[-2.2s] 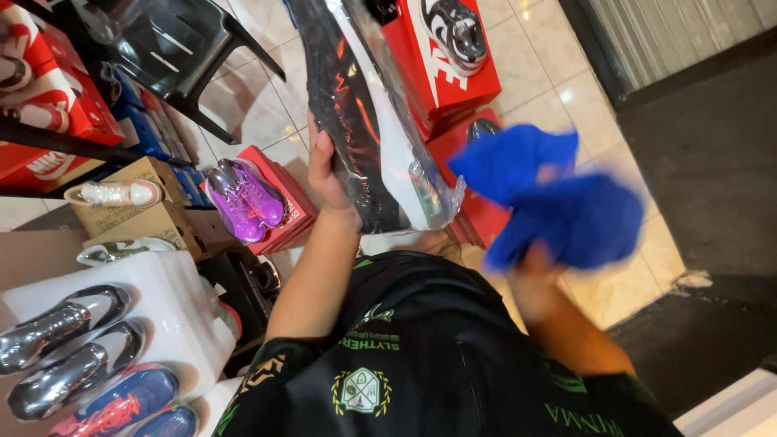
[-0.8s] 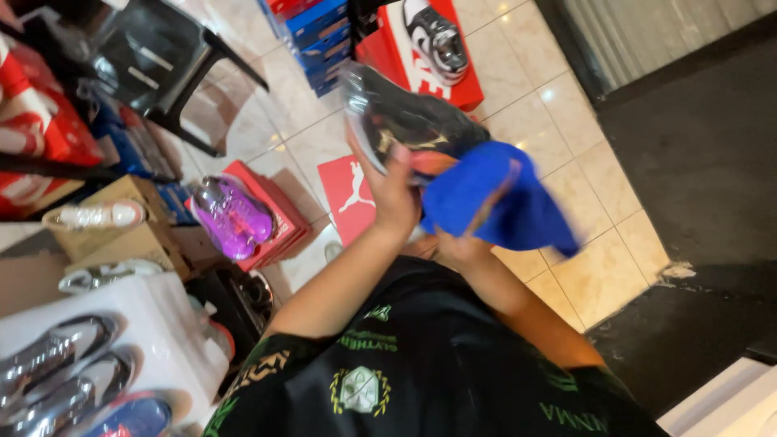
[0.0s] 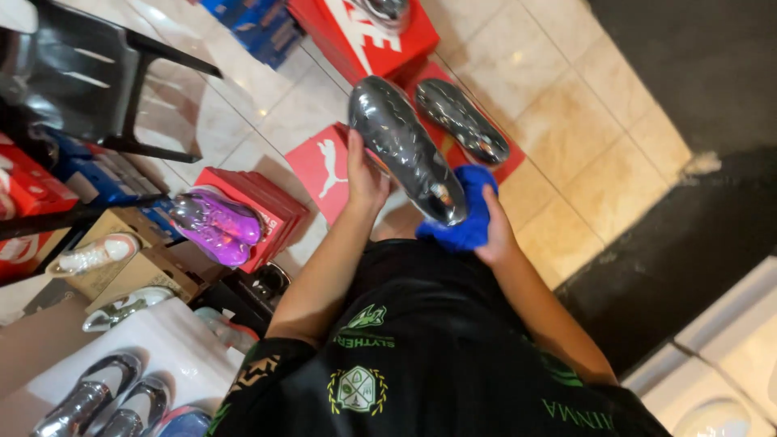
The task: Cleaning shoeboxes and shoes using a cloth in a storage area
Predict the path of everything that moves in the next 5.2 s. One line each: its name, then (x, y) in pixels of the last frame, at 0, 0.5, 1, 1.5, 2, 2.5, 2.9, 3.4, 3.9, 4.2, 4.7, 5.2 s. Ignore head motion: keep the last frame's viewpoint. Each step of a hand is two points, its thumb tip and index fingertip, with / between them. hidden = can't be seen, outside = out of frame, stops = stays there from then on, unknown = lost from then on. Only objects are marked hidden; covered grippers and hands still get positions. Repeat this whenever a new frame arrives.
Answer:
blue cloth: (467, 212) (479, 218) (475, 226) (411, 238) (367, 172) (363, 180) (346, 186) (306, 120) (318, 121) (354, 150) (384, 214) (316, 218)
black plastic-wrapped sneaker with orange stripe: (407, 149) (427, 155) (434, 151) stops
red Puma shoebox: (325, 170) (325, 170) (325, 170) (325, 170) (314, 167) (306, 163) (321, 163) (324, 172) (324, 170) (327, 162) (327, 164) (314, 161)
left hand: (348, 132)/(363, 119) (382, 152)/(384, 155) (400, 135)/(393, 137) (318, 196)/(299, 199) (316, 194)/(305, 196) (330, 189)/(316, 176) (321, 201)/(304, 190) (339, 199)/(311, 191) (340, 199)/(311, 191) (341, 198)/(311, 189) (338, 198)/(309, 190) (321, 228)/(309, 221)
right hand: (482, 172)/(457, 172) (490, 197)/(487, 198) (483, 205)/(486, 205) (409, 243)/(410, 231) (360, 170)/(370, 156) (358, 191)/(364, 164) (344, 214)/(343, 197) (287, 144)/(291, 130) (321, 147)/(318, 122) (346, 162)/(353, 149) (383, 211)/(385, 215) (329, 212)/(335, 217)

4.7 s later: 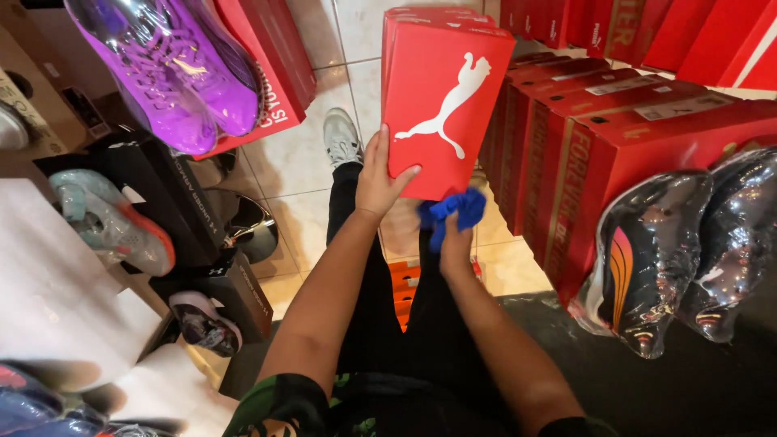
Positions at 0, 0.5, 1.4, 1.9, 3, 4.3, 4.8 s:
blue cloth: (450, 212) (380, 190) (382, 204) (438, 232) (369, 101) (515, 353) (567, 314)
red Puma shoebox: (447, 112) (444, 107) (444, 107) (442, 103) (443, 114) (567, 381) (594, 352)
left hand: (420, 169)/(386, 125) (374, 203)/(362, 179) (396, 202)/(395, 195) (437, 218)/(429, 212) (392, 101)/(384, 65) (549, 353)/(542, 311) (589, 317)/(588, 294)
right hand: (454, 211)/(448, 211) (415, 210)/(414, 217) (422, 167)/(473, 119) (427, 160)/(470, 111) (443, 179)/(465, 177) (567, 409)/(574, 400) (584, 374)/(583, 375)

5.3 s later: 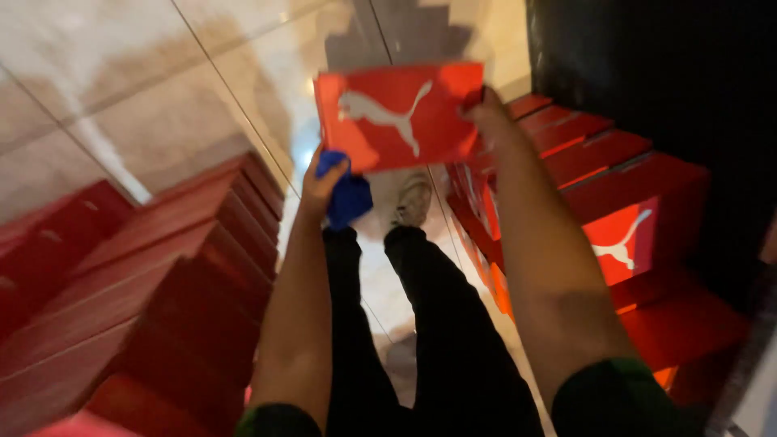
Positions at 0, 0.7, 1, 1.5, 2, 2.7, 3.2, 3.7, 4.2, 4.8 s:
blue cloth: (345, 192) (416, 147) (418, 147) (442, 145) (427, 139) (417, 299) outside (169, 426) (102, 417) (100, 416)
red Puma shoebox: (401, 118) (462, 87) (467, 85) (496, 80) (479, 71) stops
red Puma shoebox: (198, 392) (198, 392) (198, 392) (198, 392) (198, 392) (198, 392) (198, 392) (198, 392) (175, 393) (170, 401)
left hand: (343, 167)/(331, 140) (420, 129)/(408, 107) (429, 121)/(423, 120) (458, 129)/(446, 108) (443, 118)/(430, 122) (375, 435)/(376, 409) outside outside (210, 420)/(185, 424) (205, 427)/(178, 434)
right hand: (463, 112)/(465, 91) (507, 84)/(512, 73) (481, 77)/(515, 82) (480, 108)/(505, 107) (467, 114)/(489, 108) (431, 286)/(429, 266) outside (202, 427)/(181, 436) (110, 423)/(100, 415) (81, 426)/(75, 405)

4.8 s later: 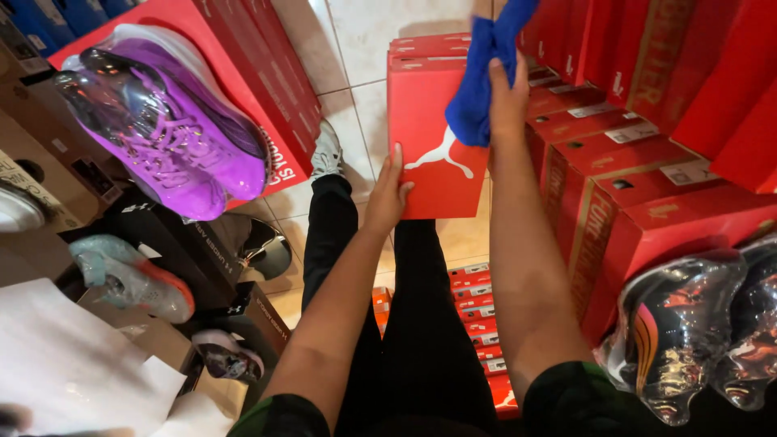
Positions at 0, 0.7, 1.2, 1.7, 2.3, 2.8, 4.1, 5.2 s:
blue cloth: (483, 79) (459, 190) (357, 237) (402, 155) (403, 197) (516, 165) (370, 227) (410, 340)
red Puma shoebox: (439, 140) (442, 137) (447, 139) (454, 134) (457, 142) (481, 147) (452, 129) (497, 328)
left hand: (407, 187)/(398, 145) (417, 179)/(401, 141) (415, 193)/(399, 152) (388, 139)/(383, 121) (391, 187)/(391, 170) (511, 181)/(520, 139) (395, 186)/(368, 200) (435, 321)/(422, 282)
right hand: (496, 64)/(508, 47) (474, 214)/(462, 202) (398, 262)/(383, 245) (435, 182)/(502, 137) (439, 179)/(504, 142) (480, 262)/(525, 204) (438, 177)/(446, 154) (511, 345)/(519, 311)

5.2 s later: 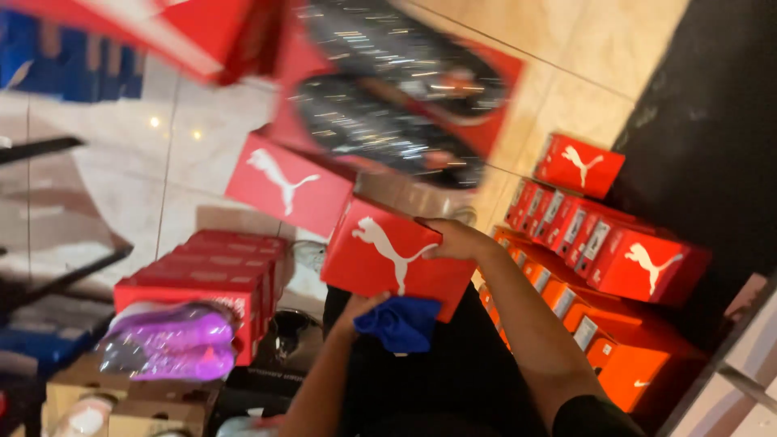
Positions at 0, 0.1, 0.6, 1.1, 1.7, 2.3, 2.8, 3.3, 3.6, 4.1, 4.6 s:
blue cloth: (401, 323) (444, 314) (526, 236) (527, 182) (532, 170) (510, 146) (516, 199) (534, 176) (541, 164) (457, 252) (254, 215)
red Puma shoebox: (398, 257) (446, 252) (551, 169) (555, 130) (561, 130) (566, 138) (578, 164) (582, 150) stops
left hand: (389, 294)/(375, 276) (437, 290)/(418, 275) (519, 206)/(505, 200) (520, 175)/(519, 155) (544, 155)/(525, 151) (530, 133)/(524, 123) (532, 181)/(523, 171) (537, 161)/(527, 162) (536, 158)/(534, 157) (444, 230)/(446, 229) (247, 249)/(238, 237)
right hand: (422, 256)/(416, 225) (476, 250)/(465, 213) (593, 170)/(607, 145) (578, 173)/(568, 184) (571, 165)/(559, 165) (579, 172)/(562, 171) (566, 177)/(579, 190) (556, 166)/(561, 172) (559, 161)/(549, 147) (458, 242)/(461, 218) (263, 216)/(258, 197)

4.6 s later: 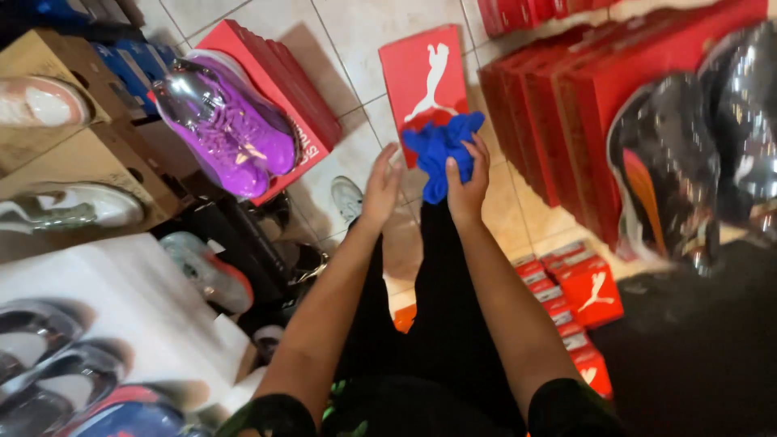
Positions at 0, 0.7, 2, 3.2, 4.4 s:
blue cloth: (442, 149) (447, 85) (450, 73) (385, 129) (455, 82)
red Puma shoebox: (426, 91) (430, 90) (422, 97) (444, 83) (439, 76)
left hand: (400, 165)/(398, 146) (432, 151)/(397, 119) (415, 130)/(388, 113) (385, 124)/(384, 125) (455, 78)/(456, 70)
right hand: (448, 158)/(463, 140) (418, 93)/(432, 61) (457, 37)/(465, 37) (442, 116)/(471, 89) (450, 150)/(479, 99)

